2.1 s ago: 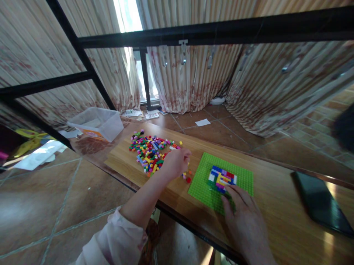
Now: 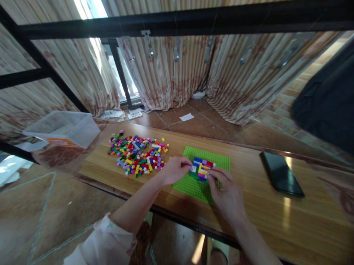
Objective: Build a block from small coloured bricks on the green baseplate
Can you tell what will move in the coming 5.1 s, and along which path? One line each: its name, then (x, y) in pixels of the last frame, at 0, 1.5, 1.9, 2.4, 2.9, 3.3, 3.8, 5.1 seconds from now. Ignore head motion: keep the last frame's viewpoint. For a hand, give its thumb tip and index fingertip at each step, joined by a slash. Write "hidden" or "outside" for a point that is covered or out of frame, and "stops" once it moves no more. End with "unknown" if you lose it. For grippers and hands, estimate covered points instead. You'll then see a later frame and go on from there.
right hand: (210, 176)/(206, 173) (201, 168)/(198, 166) (199, 165)/(194, 166) (203, 162)/(202, 161) (201, 163)/(200, 160) (201, 162)/(200, 160) (204, 162)/(203, 161) (201, 165)/(201, 162)

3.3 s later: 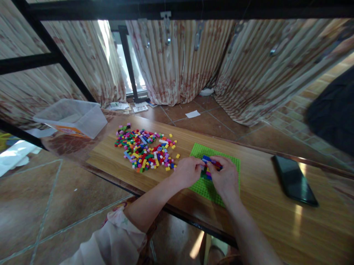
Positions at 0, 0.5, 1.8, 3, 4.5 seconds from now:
left hand: (200, 165)/(207, 168) (199, 163)/(202, 167) (202, 163)/(201, 169) (167, 149)/(172, 149) (196, 163)/(197, 158)
right hand: (209, 161)/(209, 159) (213, 162)/(212, 160) (210, 165)/(209, 161) (220, 162)/(217, 162) (216, 163)/(213, 160)

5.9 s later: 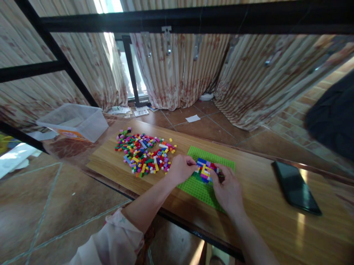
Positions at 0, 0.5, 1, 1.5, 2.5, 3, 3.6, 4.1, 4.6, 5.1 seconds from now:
left hand: (197, 167)/(198, 169) (198, 168)/(197, 168) (187, 158)/(190, 161) (166, 162)/(169, 162) (196, 174)/(200, 177) (194, 174)/(196, 173) (196, 173)/(197, 173) (194, 173)/(196, 173) (193, 174)/(196, 174) (196, 167)/(194, 167)

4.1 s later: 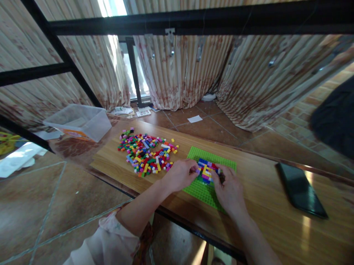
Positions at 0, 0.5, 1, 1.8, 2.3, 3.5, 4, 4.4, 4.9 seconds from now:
narrow yellow brick: hidden hidden hidden hidden hidden (162, 167) (190, 165) (199, 169) (201, 168)
left hand: (196, 173)/(199, 174) (196, 174)/(198, 174) (199, 168)/(196, 167) (199, 171)/(197, 170) (198, 167)/(197, 170) (156, 167)/(163, 168) (187, 167)/(190, 168) (198, 171)/(201, 172) (199, 172)/(201, 174)

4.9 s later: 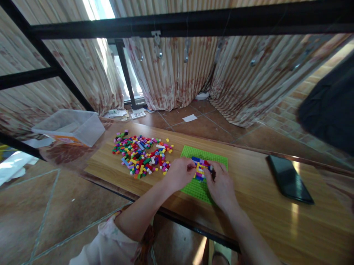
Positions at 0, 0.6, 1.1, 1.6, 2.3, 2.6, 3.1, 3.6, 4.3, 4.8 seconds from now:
left hand: (194, 170)/(196, 172) (193, 168)/(197, 171) (190, 173)/(197, 171) (192, 172)/(200, 165) (193, 172)/(202, 166) (193, 172)/(201, 167) (193, 172)/(201, 167) (190, 170)/(198, 162) (196, 167)/(196, 157) (194, 165)/(195, 158)
right hand: (205, 168)/(206, 163) (197, 178)/(196, 168) (197, 176)/(194, 169) (198, 177)/(194, 171) (198, 176)/(194, 171) (198, 176)/(194, 172) (198, 175)/(194, 172) (207, 171)/(203, 168) stops

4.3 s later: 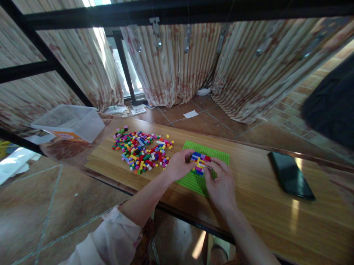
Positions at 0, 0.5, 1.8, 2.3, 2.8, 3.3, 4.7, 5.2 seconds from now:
left hand: (196, 163)/(196, 153) (194, 161)/(195, 154) (167, 167)/(173, 167) (171, 162)/(172, 167) (173, 160)/(175, 163) (186, 166)/(190, 168) (168, 152)/(170, 150) (173, 151)/(177, 149)

